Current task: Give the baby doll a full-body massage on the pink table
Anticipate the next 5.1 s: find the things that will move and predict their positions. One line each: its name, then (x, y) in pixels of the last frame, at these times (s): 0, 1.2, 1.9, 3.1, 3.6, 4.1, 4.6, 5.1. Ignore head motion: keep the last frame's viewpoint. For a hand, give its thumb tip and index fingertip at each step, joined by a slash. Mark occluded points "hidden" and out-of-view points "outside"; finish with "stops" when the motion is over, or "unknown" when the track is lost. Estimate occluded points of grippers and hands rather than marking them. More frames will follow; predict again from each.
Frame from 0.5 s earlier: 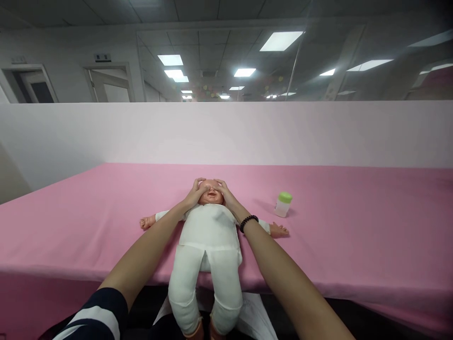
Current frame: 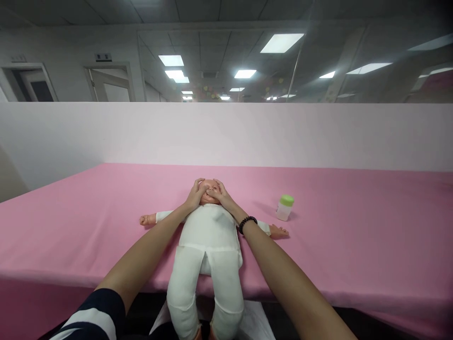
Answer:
left hand: (207, 184)/(205, 180) (207, 174)/(205, 171) (208, 173)/(205, 170) (207, 173)/(205, 170) (207, 172)/(205, 169) (207, 172)/(205, 169) (207, 172)/(205, 169) (207, 185)/(206, 169)
right hand: (208, 189)/(213, 179) (210, 173)/(210, 169) (210, 173)/(210, 169) (212, 173)/(210, 169) (211, 173)/(210, 169) (211, 173)/(210, 169) (211, 172)/(210, 169) (208, 183)/(211, 167)

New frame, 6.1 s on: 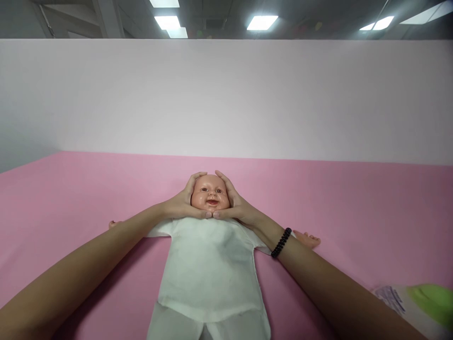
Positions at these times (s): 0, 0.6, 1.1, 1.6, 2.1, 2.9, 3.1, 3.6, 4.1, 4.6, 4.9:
baby doll in white outfit: (210, 274) (210, 274) (210, 274) (210, 274) (210, 274) (214, 270) (212, 264) (211, 263) (212, 273) stops
small clear bottle with green cap: (413, 309) (413, 309) (413, 309) (413, 309) (413, 309) (413, 309) (413, 309) (413, 309) (331, 306) (293, 331) (287, 299)
left hand: (211, 216)/(208, 175) (210, 214)/(208, 174) (211, 214)/(209, 174) (212, 213)/(209, 173) (211, 213)/(209, 174) (208, 198)/(202, 176) (210, 208)/(198, 182) (186, 216)/(190, 202) (239, 216)/(249, 207) (229, 220)/(264, 237) (221, 220)/(249, 228)
right hand: (215, 215)/(216, 171) (217, 213)/(216, 171) (216, 213)/(216, 171) (216, 214)/(216, 171) (215, 213)/(216, 172) (218, 192)/(226, 184) (217, 206)/(222, 211) (341, 208)/(348, 188) (284, 264)/(296, 255) (267, 242)/(257, 227) (274, 251)/(268, 241)

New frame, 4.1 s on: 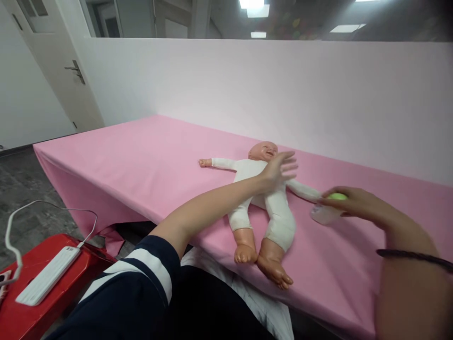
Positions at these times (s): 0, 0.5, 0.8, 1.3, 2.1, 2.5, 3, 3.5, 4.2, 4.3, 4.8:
small clear bottle with green cap: (328, 208) (304, 201) (305, 200) (351, 208) stops
left hand: (292, 152)/(297, 154) (281, 160)/(299, 178) (277, 158)/(289, 174) (285, 153)/(311, 159) (266, 186)/(274, 176) (262, 177)/(263, 176) (260, 176)/(260, 174) (263, 179)/(266, 170) (263, 179)/(265, 169) (262, 177)/(260, 169) (264, 179)/(267, 170)
right hand: (306, 196)/(316, 199) (302, 172)/(296, 172) (303, 185)/(300, 185) (278, 169)/(283, 149) (266, 181)/(265, 166) (271, 179)/(268, 173) (269, 179)/(274, 174) (266, 180)/(271, 171) (267, 181)/(270, 170) (268, 180)/(272, 173) (269, 180)/(266, 169)

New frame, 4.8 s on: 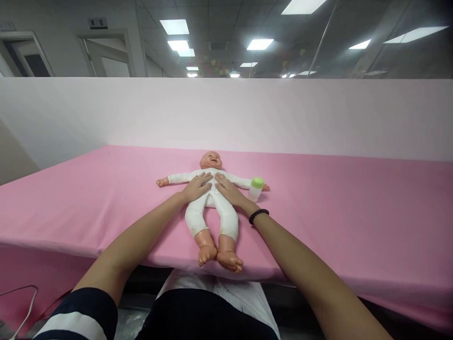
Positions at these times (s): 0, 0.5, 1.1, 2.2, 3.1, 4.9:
left hand: (211, 184)/(214, 176) (209, 185)/(215, 181) (210, 184)/(216, 180) (192, 182)/(193, 175) (182, 167)/(180, 166) (180, 171)/(177, 169)
right hand: (215, 184)/(213, 175) (217, 184)/(212, 179) (216, 184)/(213, 178) (229, 181)/(235, 175) (250, 173)/(251, 169) unknown

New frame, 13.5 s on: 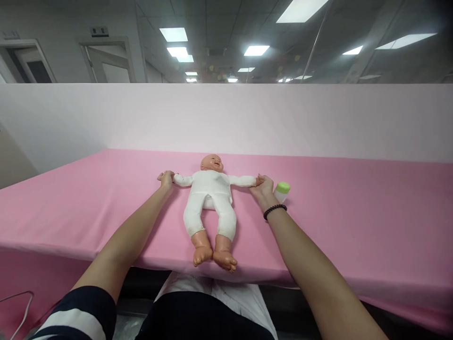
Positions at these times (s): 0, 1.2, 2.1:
right hand: (257, 177)/(262, 177) (243, 174)/(251, 170) (240, 172)/(247, 161)

